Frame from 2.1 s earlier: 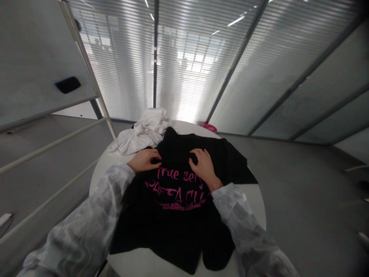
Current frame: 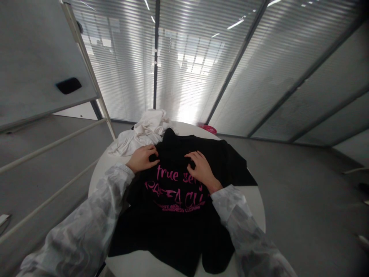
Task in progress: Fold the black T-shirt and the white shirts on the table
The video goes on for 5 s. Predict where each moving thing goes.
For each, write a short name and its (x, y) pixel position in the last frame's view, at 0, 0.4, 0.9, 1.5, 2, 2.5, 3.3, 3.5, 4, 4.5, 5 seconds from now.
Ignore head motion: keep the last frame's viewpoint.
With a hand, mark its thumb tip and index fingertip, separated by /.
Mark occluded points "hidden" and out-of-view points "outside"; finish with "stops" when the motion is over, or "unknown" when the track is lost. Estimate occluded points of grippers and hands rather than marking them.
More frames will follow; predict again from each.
left hand: (178, 159)/(177, 157) (179, 158)/(182, 156) (182, 157)/(183, 158) (182, 156)/(179, 150) (177, 154)/(176, 155) (175, 154)/(173, 154) (174, 149)/(170, 151) (178, 151)/(171, 150) (176, 152)/(173, 153) (172, 145)/(169, 147) (172, 145)/(168, 146)
right hand: (210, 164)/(204, 157) (215, 157)/(209, 153) (218, 155)/(214, 149) (216, 154)/(216, 151) (213, 157)/(212, 155) (217, 158)/(212, 155) (213, 157)/(212, 153) (212, 157)/(211, 156) stops

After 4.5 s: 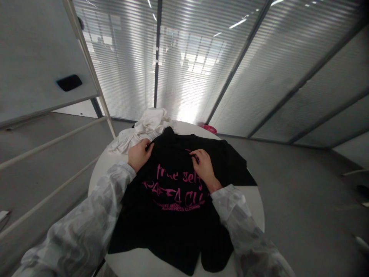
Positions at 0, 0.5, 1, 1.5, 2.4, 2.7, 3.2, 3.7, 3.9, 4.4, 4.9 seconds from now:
left hand: (173, 144)/(170, 145) (172, 144)/(169, 144) (174, 144)/(168, 147) (171, 143)/(167, 146) (176, 148)/(172, 146) (183, 167)/(182, 161) (182, 164)/(184, 163) (186, 167)/(186, 168) (186, 169)/(186, 169) (186, 161)/(185, 163) (186, 164)/(183, 167)
right hand: (214, 157)/(210, 155) (214, 158)/(209, 156) (212, 159)/(208, 158) (208, 159)/(207, 158) (208, 161)/(207, 159) (210, 160)/(206, 158) (213, 158)/(208, 156) stops

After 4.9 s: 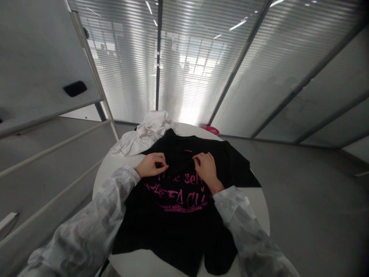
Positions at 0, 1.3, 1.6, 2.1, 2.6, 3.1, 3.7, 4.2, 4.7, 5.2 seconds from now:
left hand: (188, 165)/(185, 168) (178, 150)/(175, 149) (179, 150)/(174, 148) (177, 151)/(172, 147) (175, 149)/(171, 151) (173, 146)/(171, 148) stops
right hand: (216, 159)/(213, 160) (216, 158)/(213, 159) (218, 158)/(214, 158) (217, 158)/(214, 159) (221, 156)/(217, 156) (219, 159)/(216, 159) (205, 166)/(204, 162) (208, 165)/(206, 165) (209, 166)/(207, 165) (210, 166)/(209, 165)

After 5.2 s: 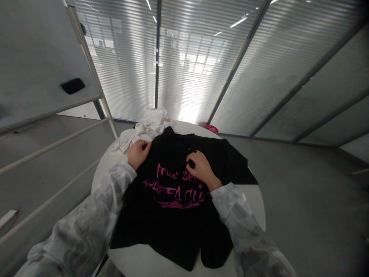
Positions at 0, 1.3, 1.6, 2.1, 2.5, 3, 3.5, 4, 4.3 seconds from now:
left hand: (170, 143)/(169, 146) (171, 143)/(169, 147) (171, 145)/(169, 148) (172, 148)/(169, 151) (172, 149)/(169, 152) (172, 149)/(169, 152) (174, 144)/(171, 147) (188, 138)/(185, 132) (186, 128)/(184, 129)
right hand: (208, 164)/(207, 163) (205, 161)/(208, 163) (205, 160)/(207, 161) (206, 160)/(206, 160) (206, 159)/(206, 158) (207, 160)/(208, 154) (210, 161)/(208, 159) (208, 160)/(211, 166) (207, 159)/(209, 157)

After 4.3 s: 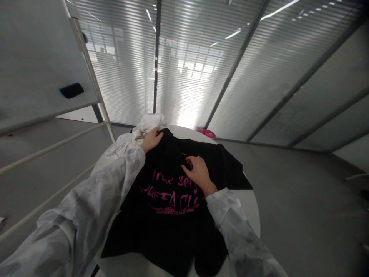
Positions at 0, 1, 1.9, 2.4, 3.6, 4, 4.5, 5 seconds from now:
left hand: (182, 133)/(181, 134) (183, 151)/(185, 148) (183, 157)/(186, 152) (170, 157)/(170, 156) (181, 162)/(178, 163) (179, 164)/(176, 164) (178, 183)/(169, 178) (166, 198)/(166, 191)
right hand: (203, 164)/(205, 161) (209, 161)/(208, 160) (171, 209)/(168, 194) (164, 225)/(164, 223) (199, 159)/(205, 154) (205, 145)/(206, 143) (203, 147)/(201, 142) (194, 158)/(191, 157)

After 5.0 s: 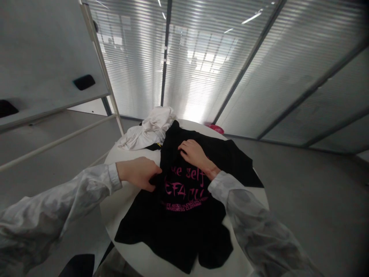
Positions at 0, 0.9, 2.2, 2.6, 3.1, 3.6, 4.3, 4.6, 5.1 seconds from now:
black T-shirt with pink print: (186, 185) (186, 185) (187, 186) (188, 187) (186, 186) (189, 185) (188, 181) (187, 182) (181, 166)
left hand: (174, 187)/(173, 181) (169, 168)/(165, 167) (171, 177)/(170, 171) (176, 173)/(174, 166) (177, 185)/(174, 184) (199, 205)/(203, 201) (196, 137)/(188, 140) (194, 135)/(189, 138) (186, 114)/(185, 116)
right hand: (201, 151)/(198, 151) (198, 161)/(198, 158) (206, 153)/(207, 147) (217, 135)/(216, 132) (214, 146)/(212, 140) (212, 147)/(213, 144) (205, 153)/(211, 149) (204, 155)/(210, 150) (201, 151)/(206, 140)

